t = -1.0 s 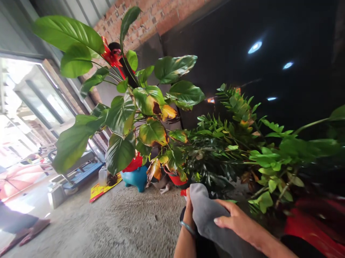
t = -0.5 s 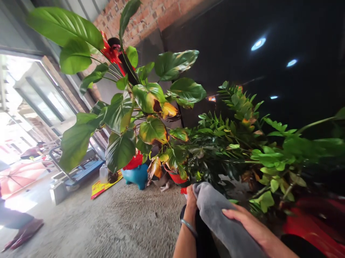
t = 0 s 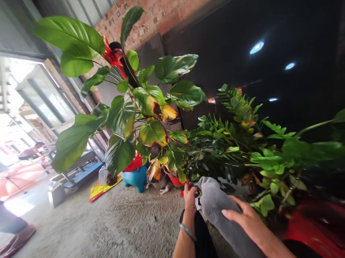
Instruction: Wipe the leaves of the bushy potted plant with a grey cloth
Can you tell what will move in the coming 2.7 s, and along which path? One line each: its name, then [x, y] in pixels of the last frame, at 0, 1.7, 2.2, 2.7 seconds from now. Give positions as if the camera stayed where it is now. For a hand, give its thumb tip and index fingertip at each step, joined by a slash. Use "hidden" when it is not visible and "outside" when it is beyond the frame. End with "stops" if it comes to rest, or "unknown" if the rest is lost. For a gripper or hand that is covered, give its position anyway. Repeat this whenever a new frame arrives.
grey cloth: [222, 214] [199, 194] [198, 193] [218, 191]
right hand: [226, 203]/[221, 198] [196, 189]/[189, 175] [195, 188]/[188, 180] [215, 177]/[209, 172]

